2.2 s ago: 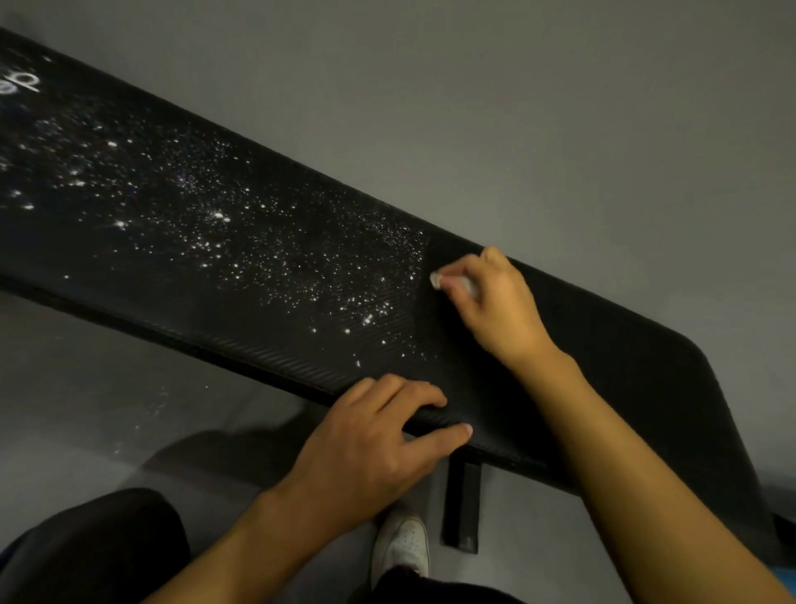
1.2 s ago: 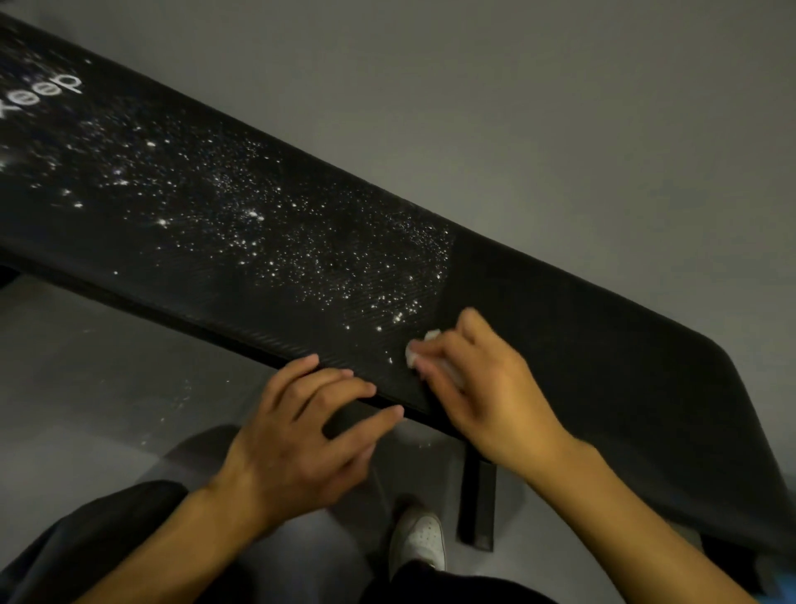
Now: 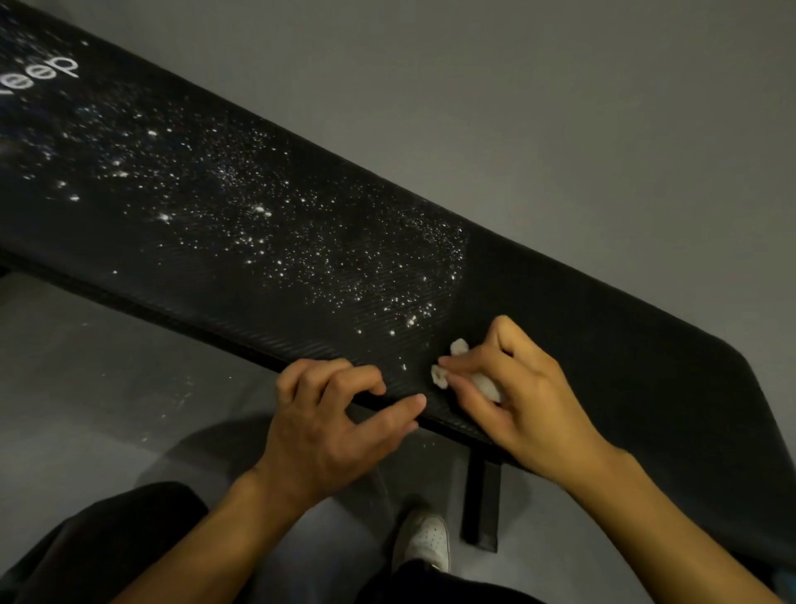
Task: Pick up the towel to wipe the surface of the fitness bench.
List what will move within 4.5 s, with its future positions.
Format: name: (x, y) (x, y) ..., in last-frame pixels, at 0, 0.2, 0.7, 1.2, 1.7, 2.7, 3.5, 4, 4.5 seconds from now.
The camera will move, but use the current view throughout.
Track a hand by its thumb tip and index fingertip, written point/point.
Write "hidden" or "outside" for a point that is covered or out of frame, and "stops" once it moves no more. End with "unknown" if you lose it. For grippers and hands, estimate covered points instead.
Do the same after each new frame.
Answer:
small white wadded towel: (465, 374) (471, 395) (473, 271) (463, 291) (454, 277) (440, 349) (438, 305) (443, 339) (433, 346)
right hand: (455, 375)/(447, 359) (463, 402)/(450, 384) (463, 266)/(456, 257) (451, 290)/(442, 280) (441, 272)/(435, 264) (432, 352)/(417, 332) (422, 300)/(416, 282) (430, 340)/(418, 322) (417, 348)/(409, 335)

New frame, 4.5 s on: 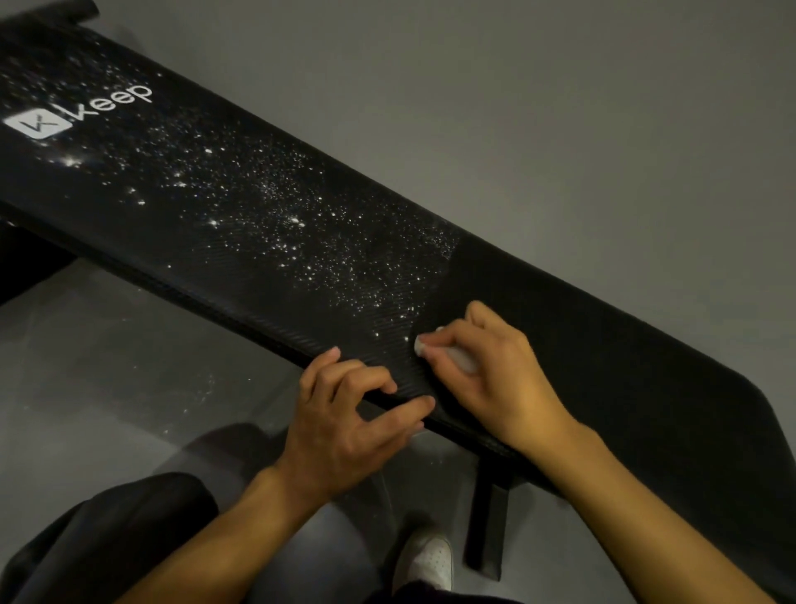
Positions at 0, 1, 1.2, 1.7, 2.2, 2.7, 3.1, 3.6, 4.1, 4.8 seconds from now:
small white wadded towel: (444, 351) (448, 247) (462, 238) (444, 292) (439, 302) (429, 326) (425, 356) (428, 315) (434, 304) (444, 215)
left hand: (419, 400)/(427, 383) (420, 399)/(429, 381) (420, 399)/(431, 381) (420, 399)/(430, 383) (419, 398)/(428, 380) (417, 398)/(427, 380) (417, 400)/(426, 382) (419, 397)/(426, 380) (407, 399)/(411, 374) (386, 380)/(381, 354)
right hand: (429, 352)/(422, 340) (437, 242)/(435, 242) (449, 232)/(448, 235) (431, 287)/(426, 280) (424, 298)/(420, 288) (414, 323)/(407, 314) (410, 358)/(402, 350) (411, 313)/(410, 302) (418, 302)/(415, 292) (437, 205)/(435, 209)

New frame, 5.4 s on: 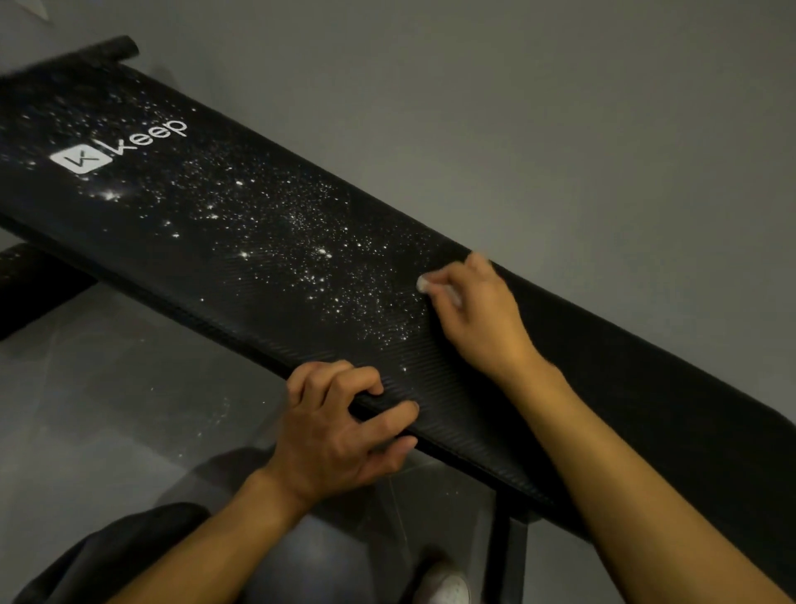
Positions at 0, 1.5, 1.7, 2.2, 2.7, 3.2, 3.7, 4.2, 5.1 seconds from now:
small white wadded towel: (439, 289) (417, 339) (423, 355) (433, 284) (425, 296) (398, 357) (395, 368) (408, 368) (400, 291)
right hand: (429, 283)/(423, 274) (411, 341)/(401, 331) (412, 362)/(407, 347) (420, 283)/(415, 275) (409, 295)/(402, 284) (383, 360)/(372, 352) (381, 371)/(371, 367) (396, 379)/(387, 363) (383, 286)/(382, 282)

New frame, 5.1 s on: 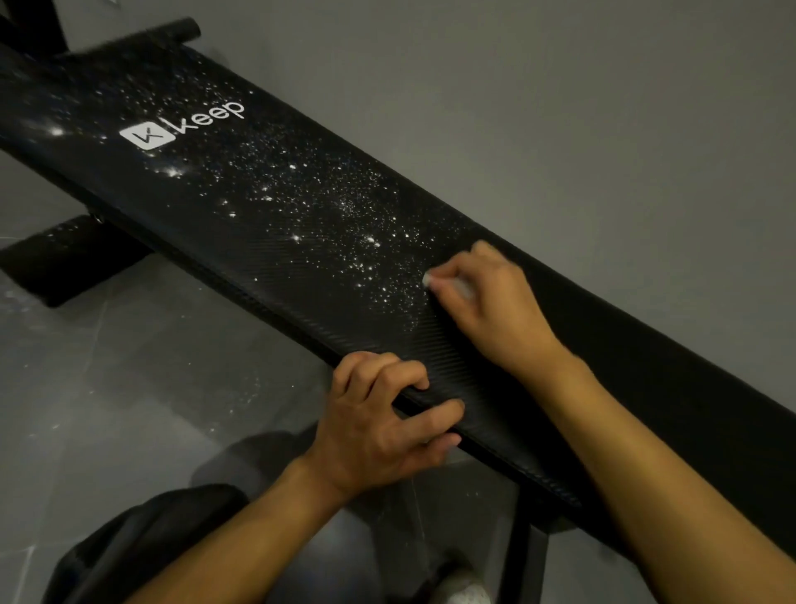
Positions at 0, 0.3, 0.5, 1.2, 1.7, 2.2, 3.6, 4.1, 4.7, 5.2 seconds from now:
small white wadded towel: (449, 285) (454, 257) (433, 317) (454, 273) (481, 226) (459, 214) (417, 267) (407, 292) (409, 323) (420, 247)
left hand: (457, 417)/(456, 388) (458, 415)/(457, 387) (457, 417)/(455, 387) (429, 384)/(429, 358) (409, 365)/(409, 343) stops
right hand: (432, 279)/(430, 275) (439, 248)/(441, 247) (415, 313)/(412, 310) (440, 270)/(443, 262) (470, 218)/(469, 225) (448, 205)/(446, 212) (402, 262)/(400, 257) (392, 290)/(384, 282) (384, 323)/(377, 322) (405, 241)/(405, 241)

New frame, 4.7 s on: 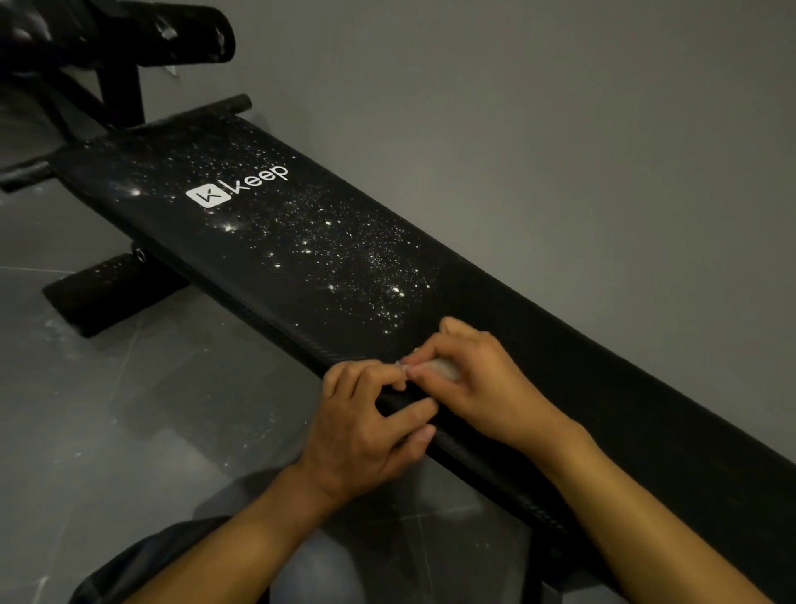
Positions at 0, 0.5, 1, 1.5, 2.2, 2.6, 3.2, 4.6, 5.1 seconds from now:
small white wadded towel: (432, 369) (440, 297) (463, 265) (454, 267) (415, 323) (402, 308) (415, 327) (416, 361) (438, 257)
left hand: (430, 408)/(429, 389) (431, 407)/(431, 386) (430, 407)/(432, 385) (429, 408)/(432, 386) (429, 408)/(431, 384) (429, 408)/(431, 384) (429, 407)/(430, 383) (375, 373)/(378, 356) (375, 378)/(379, 358)
right hand: (409, 368)/(403, 367) (427, 293)/(426, 291) (451, 258)/(453, 264) (441, 259)/(438, 263) (401, 321)/(396, 314) (391, 305)/(387, 293) (400, 325)/(394, 316) (402, 359)/(398, 346) (430, 248)/(432, 255)

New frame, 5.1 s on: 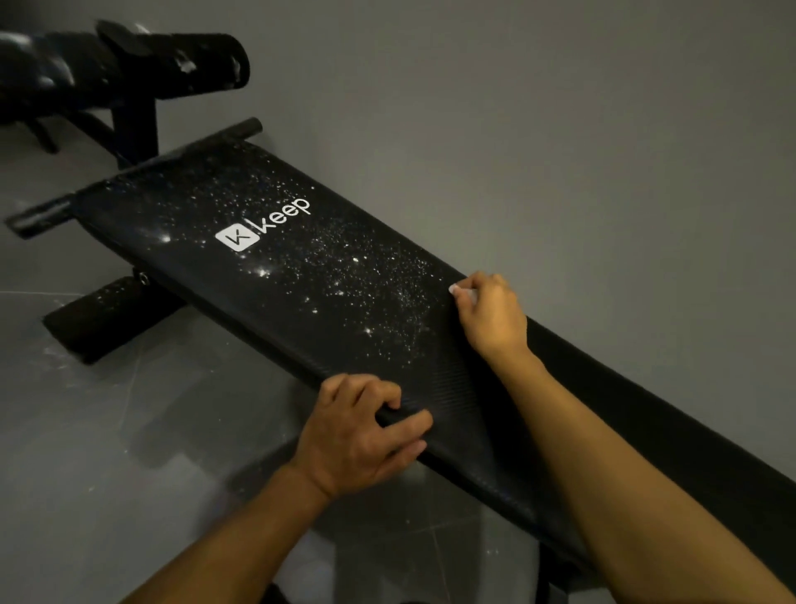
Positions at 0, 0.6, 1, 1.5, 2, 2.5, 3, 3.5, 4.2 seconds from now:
small white wadded towel: (463, 291) (455, 294) (445, 316) (486, 317) (445, 313) (430, 327) (437, 282) (432, 286) (442, 273)
left hand: (423, 428)/(423, 406) (422, 431)/(424, 409) (420, 430)/(427, 409) (377, 438)/(413, 424) (355, 398)/(374, 386) (368, 401)/(374, 392) (371, 392)/(374, 385) stops
right hand: (455, 284)/(456, 289) (445, 289)/(444, 287) (435, 313)/(434, 309) (474, 312)/(472, 308) (434, 312)/(431, 306) (421, 321)/(420, 317) (428, 277)/(429, 277) (423, 283)/(423, 282) (431, 268)/(432, 268)

